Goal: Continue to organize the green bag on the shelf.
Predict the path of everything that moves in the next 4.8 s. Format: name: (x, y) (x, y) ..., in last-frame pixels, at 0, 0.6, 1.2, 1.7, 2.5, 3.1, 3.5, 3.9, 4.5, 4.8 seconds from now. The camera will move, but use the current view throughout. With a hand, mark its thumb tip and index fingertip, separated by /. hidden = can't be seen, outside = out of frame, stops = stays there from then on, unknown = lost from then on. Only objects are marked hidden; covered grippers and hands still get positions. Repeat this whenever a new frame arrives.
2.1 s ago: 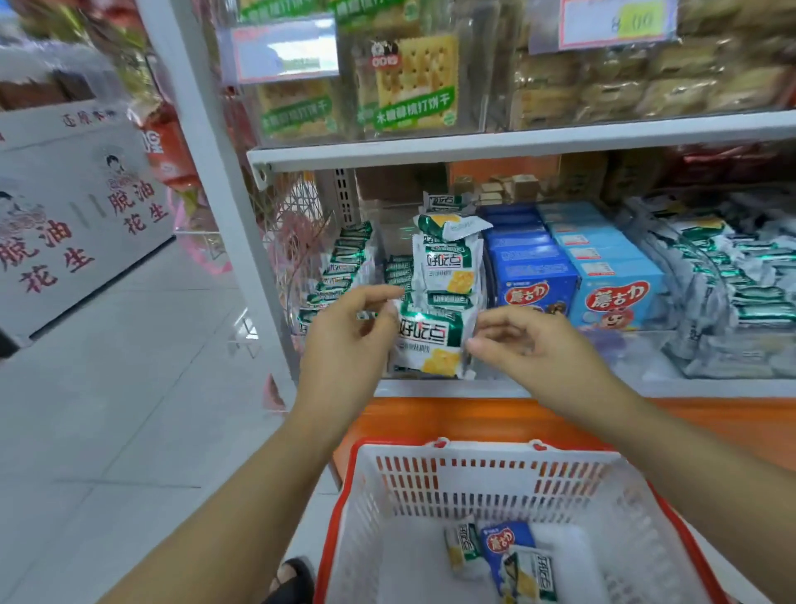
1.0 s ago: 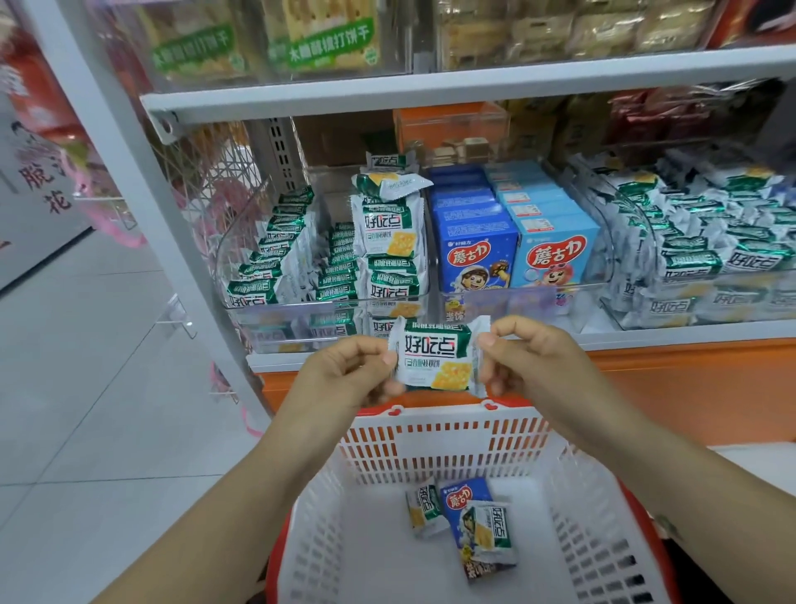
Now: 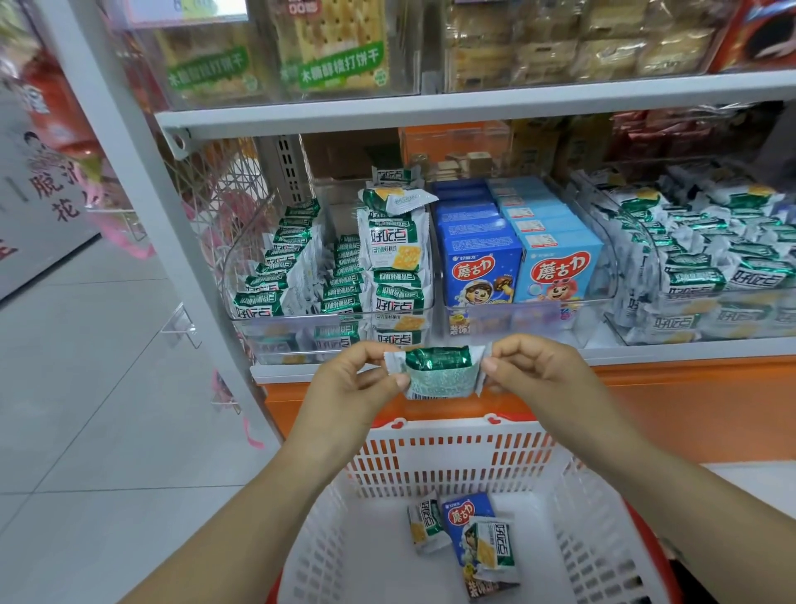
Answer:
green and white biscuit packet: (438, 372) (438, 378) (361, 317) (268, 238) (279, 220) stops
green and white biscuit packet: hidden hidden hidden (316, 339) (316, 339) (316, 339) (308, 329) (315, 315) (285, 272) (278, 272)
left hand: (411, 376)/(410, 360) (402, 376)/(409, 360) (351, 321)/(357, 315) (220, 284)/(217, 265) (235, 296)/(236, 273) (231, 294)/(233, 273) (237, 296)/(237, 273) (235, 295)/(237, 272) (273, 273)/(260, 235) (281, 284)/(278, 261)
right hand: (481, 359)/(476, 369) (446, 412)/(438, 364) (366, 348)/(373, 279) (269, 251)/(275, 236) (290, 323)/(298, 296) (330, 358)/(314, 329) (327, 340)/(318, 306) (314, 335)/(313, 305) (289, 262)/(281, 261) (271, 292)/(279, 248)

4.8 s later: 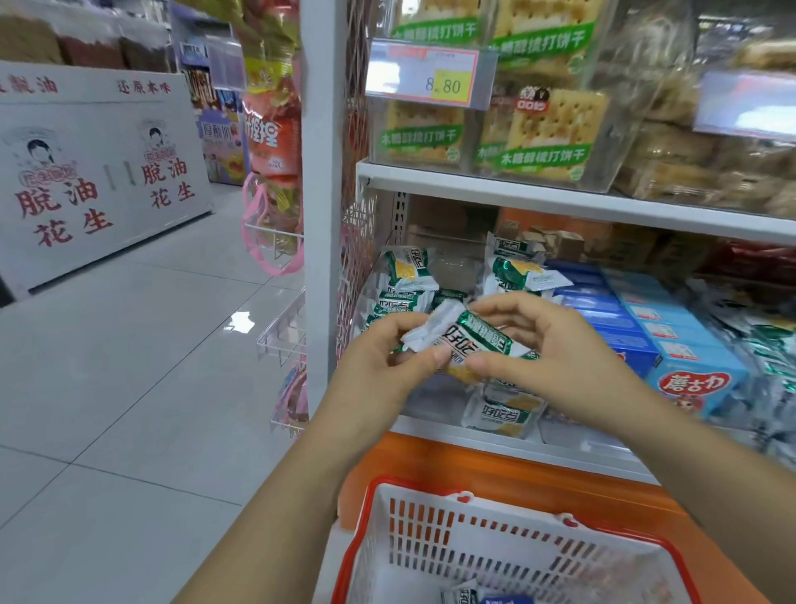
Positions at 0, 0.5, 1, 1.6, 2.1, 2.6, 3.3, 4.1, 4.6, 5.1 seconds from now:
green and white biscuit packet: (466, 341) (495, 350) (482, 350) (483, 354) (468, 339) (468, 348) (410, 287) (401, 294) stops
left hand: (446, 347)/(445, 323) (447, 352)/(447, 349) (435, 336)/(442, 348) (437, 363)/(441, 352) (424, 340)/(433, 349) (452, 366)/(420, 364) (373, 319)/(365, 312) (381, 347)/(378, 327) stops
right hand: (469, 363)/(463, 315) (486, 367)/(476, 326) (517, 313)/(522, 327) (510, 327)/(506, 331) (516, 310)/(508, 334) (493, 375)/(504, 372) (416, 287)/(427, 277) (440, 349)/(433, 337) (439, 369)/(447, 356) (444, 341)/(440, 321)

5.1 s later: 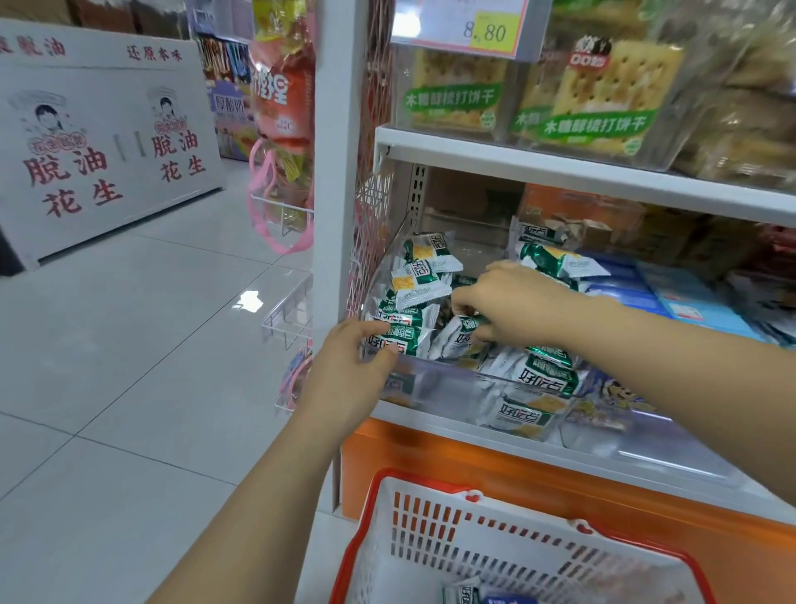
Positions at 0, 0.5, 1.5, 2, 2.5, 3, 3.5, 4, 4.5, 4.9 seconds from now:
green and white biscuit packet: (464, 340) (468, 331) (473, 326) (467, 332) (470, 327) (469, 338) (489, 345) (430, 320) (413, 327) (429, 314)
green and white biscuit packet: (561, 263) (561, 263) (561, 263) (561, 263) (561, 263) (561, 263) (561, 263) (549, 261) (561, 263) (467, 338)
left hand: (392, 341)/(393, 320) (456, 338)/(464, 304) (427, 312)/(450, 324) (427, 314)/(432, 337) (429, 326)/(427, 316) (433, 345)/(423, 318) (488, 334)/(492, 317) (417, 303)/(422, 307) (411, 307)/(394, 306) (459, 319)/(464, 317)
right hand: (463, 333)/(459, 311) (458, 333)/(443, 300) (505, 302)/(503, 316) (503, 309)/(507, 317) (499, 345)/(511, 342) (509, 348)/(506, 324) (486, 352)/(490, 316) (558, 251)/(598, 243) (566, 276)/(585, 243) (472, 382)/(481, 318)

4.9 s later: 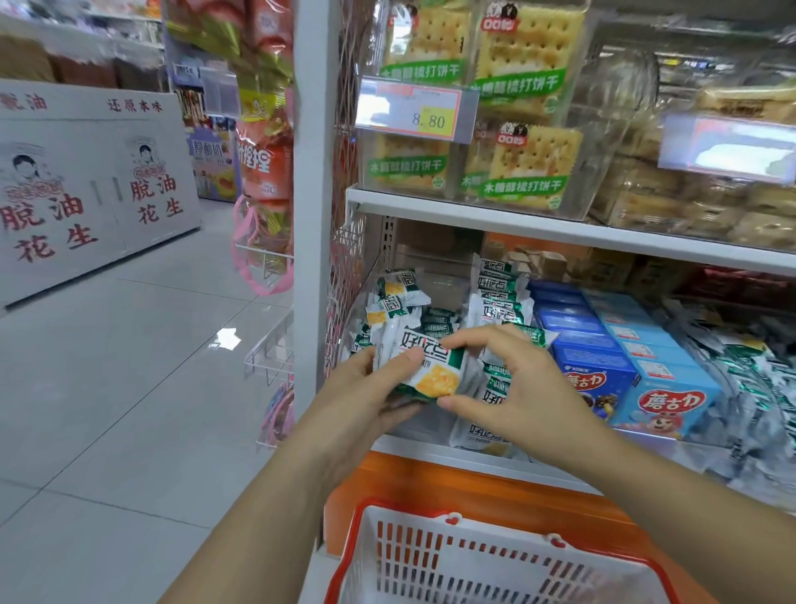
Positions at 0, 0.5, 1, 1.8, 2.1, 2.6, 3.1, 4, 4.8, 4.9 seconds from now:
green and white biscuit packet: (396, 345) (396, 360) (430, 357) (428, 386) (427, 390) hidden hidden hidden hidden hidden
green and white biscuit packet: (429, 365) (427, 384) (446, 368) (425, 408) (425, 415) stops
green and white biscuit packet: hidden hidden hidden hidden hidden (427, 371) (431, 364) (437, 359) (432, 342) (427, 346)
left hand: (420, 349)/(427, 346) (430, 373)/(416, 330) (359, 337)/(359, 319) (357, 342)/(360, 328) (359, 344)/(360, 329) (358, 346)/(359, 334) (363, 347)/(367, 334) (425, 357)/(425, 336) (397, 341)/(408, 349) (396, 340)/(406, 351)
right hand: (435, 403)/(438, 347) (418, 391)/(399, 340) (447, 377)/(433, 322) (439, 397)/(421, 378) (437, 416)/(421, 388) (424, 379)/(429, 357) (431, 357)/(424, 345) (433, 357)/(416, 324) (461, 319)/(464, 337) (448, 329)/(456, 347)

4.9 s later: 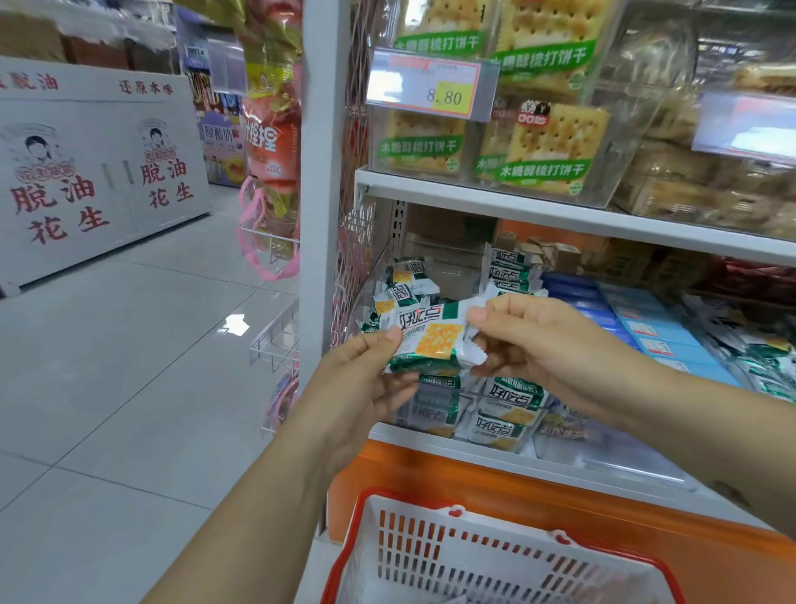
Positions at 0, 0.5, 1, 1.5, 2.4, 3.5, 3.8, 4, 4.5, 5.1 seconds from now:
green and white biscuit packet: (435, 336) (428, 345) (437, 338) (444, 348) (435, 358) (450, 343) (437, 360) (436, 367) stops
left hand: (404, 330)/(414, 341) (397, 332)/(406, 348) (394, 329)/(396, 352) (425, 342)/(408, 323) (418, 345)/(409, 338) (365, 340)/(362, 317) (365, 342)/(365, 323) (356, 345)/(355, 325) (358, 350)/(357, 330) (358, 351)/(359, 331)
right hand: (459, 320)/(466, 338) (467, 345)/(459, 337) (478, 347)/(466, 328) (466, 353)/(475, 329) (466, 356)/(464, 345) (456, 339)/(438, 314) (439, 355)/(439, 342) (437, 376)/(442, 360) (435, 353)/(448, 338) (443, 355)/(457, 342)

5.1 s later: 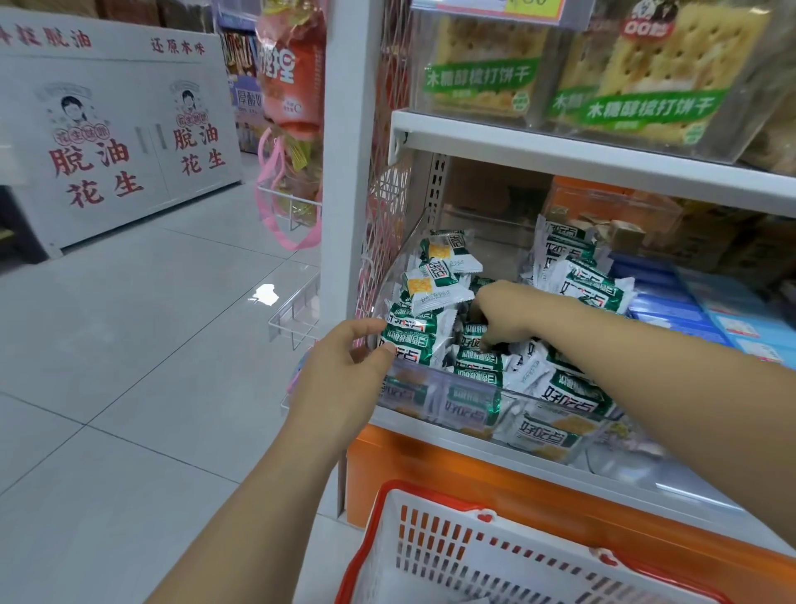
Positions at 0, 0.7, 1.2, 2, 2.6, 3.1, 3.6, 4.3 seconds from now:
green and white biscuit packet: (475, 331) (488, 312) (510, 335) (506, 325) (483, 324) (495, 335) (496, 324) (496, 346)
left hand: (386, 337)/(388, 312) (393, 338)/(393, 313) (477, 347)/(491, 306) (455, 325)/(466, 309) (465, 347)/(441, 331) (463, 351)/(462, 355) (450, 353)/(455, 356) (487, 355)/(462, 332)
right hand: (483, 344)/(501, 330) (511, 295)/(472, 289) (497, 358)/(465, 314) (540, 316)/(561, 320) (513, 320)/(515, 313) (532, 330)/(529, 313) (536, 330)/(531, 318) (515, 332)/(535, 372)

